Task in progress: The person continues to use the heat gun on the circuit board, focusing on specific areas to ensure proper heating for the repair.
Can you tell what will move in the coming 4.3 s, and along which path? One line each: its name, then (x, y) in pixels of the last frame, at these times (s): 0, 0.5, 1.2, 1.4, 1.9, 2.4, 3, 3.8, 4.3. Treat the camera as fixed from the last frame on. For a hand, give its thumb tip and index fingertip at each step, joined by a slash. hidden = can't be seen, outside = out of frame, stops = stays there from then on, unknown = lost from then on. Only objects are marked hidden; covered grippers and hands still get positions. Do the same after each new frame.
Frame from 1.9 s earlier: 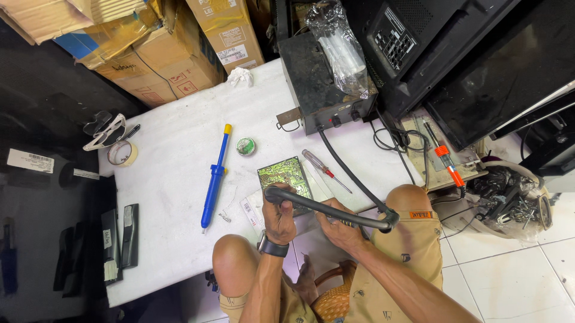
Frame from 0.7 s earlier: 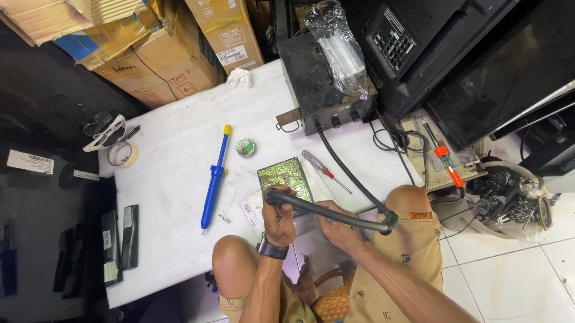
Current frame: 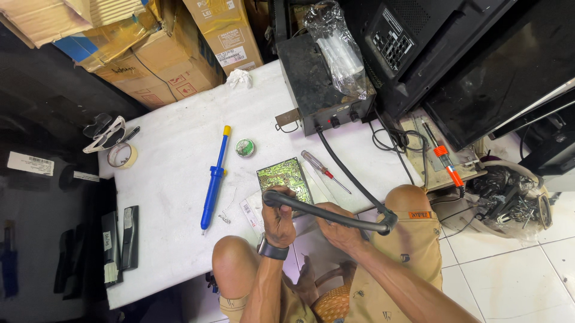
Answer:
black hot air gun with hose: (274, 198) (273, 197) (272, 198) (272, 197) (267, 197) (265, 190) (271, 188) stops
black and yellow precision screwdriver: (334, 219) (331, 224) (333, 216) (334, 216) (329, 221) (326, 206) (329, 205) (328, 220) (329, 221)
right hand: (326, 214)/(318, 213) (322, 216)/(315, 214) (314, 216)/(310, 214) (313, 216)/(309, 214) (331, 223)/(315, 217) (317, 210)/(315, 212) (322, 205)/(320, 204) (312, 211)/(314, 212) (315, 221)/(315, 220)

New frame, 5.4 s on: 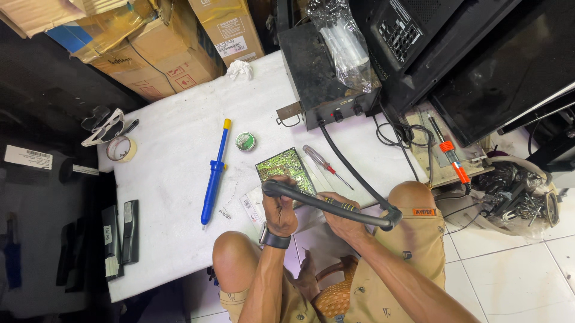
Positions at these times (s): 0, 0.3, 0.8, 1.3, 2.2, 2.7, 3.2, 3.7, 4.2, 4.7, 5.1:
black and yellow precision screwdriver: (333, 202) (333, 203) (332, 201) (333, 202) (331, 195) (333, 198) (335, 199) (337, 199) (338, 199) (340, 197) (345, 199)
right hand: (316, 211)/(313, 207) (318, 204)/(317, 200) (319, 199)/(317, 202) (317, 200)/(316, 201) (314, 199)/(310, 196) (315, 200)/(311, 197) (316, 199)/(311, 196) (317, 198)/(314, 197) (318, 196)/(315, 195) (320, 196)/(316, 195) (323, 191)/(321, 188)

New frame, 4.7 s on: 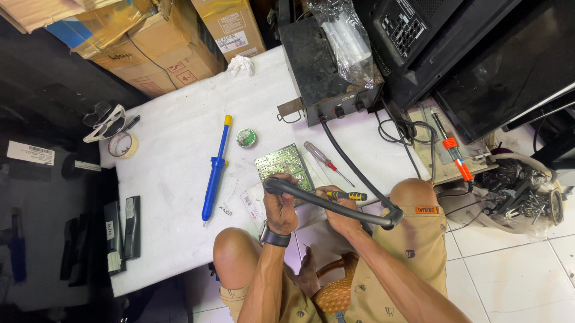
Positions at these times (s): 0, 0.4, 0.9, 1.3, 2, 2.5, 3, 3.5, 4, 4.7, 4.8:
black and yellow precision screwdriver: (341, 195) (346, 196) (347, 197) (349, 198) (339, 198) (334, 201) (340, 198) (340, 196) (334, 202) (331, 214) (334, 218)
right hand: (321, 193)/(317, 193) (324, 189)/(322, 186) (330, 186)/(327, 180) (332, 186)/(326, 180) (324, 190)/(321, 185) (316, 201)/(316, 196) (320, 199)/(319, 196) (319, 195)/(318, 192) (314, 202)/(313, 196) (308, 203)/(310, 202) (306, 205)/(309, 207)

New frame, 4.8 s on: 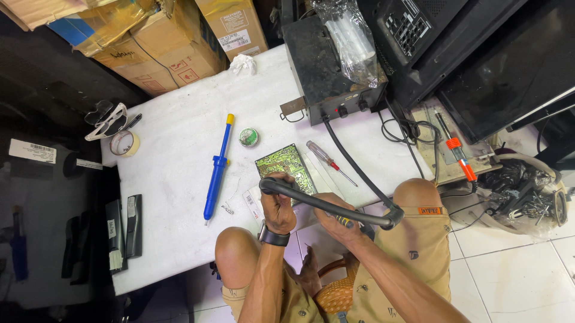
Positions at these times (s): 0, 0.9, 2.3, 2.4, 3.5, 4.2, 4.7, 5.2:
black and yellow precision screwdriver: (337, 217) (323, 223) (336, 200) (339, 200) (335, 202) (339, 201) (342, 200) (348, 196)
right hand: (309, 204)/(312, 206) (312, 211)/(311, 209) (321, 197)/(323, 193) (322, 196)/(323, 193) (318, 201)/(317, 199) (322, 196)/(318, 191) (321, 194)/(317, 191) (327, 193)/(325, 191)

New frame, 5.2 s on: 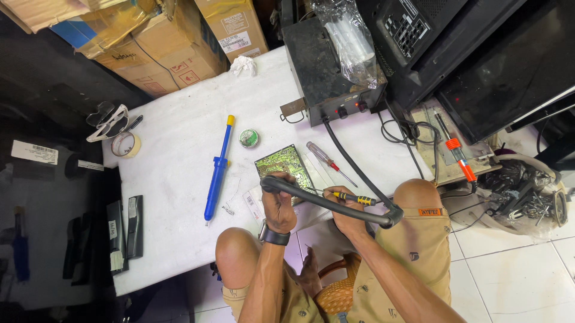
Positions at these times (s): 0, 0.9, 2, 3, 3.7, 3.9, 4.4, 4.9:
black and yellow precision screwdriver: (349, 196) (344, 200) (332, 201) (332, 194) (332, 192) (336, 192) (342, 194) (331, 204)
right hand: (327, 194)/(325, 191) (321, 197)/(321, 195) (316, 195)/(314, 197) (312, 195)/(309, 191) (312, 192)/(309, 192) (314, 189)/(310, 188) (318, 188)/(317, 186) (319, 184)/(315, 180)

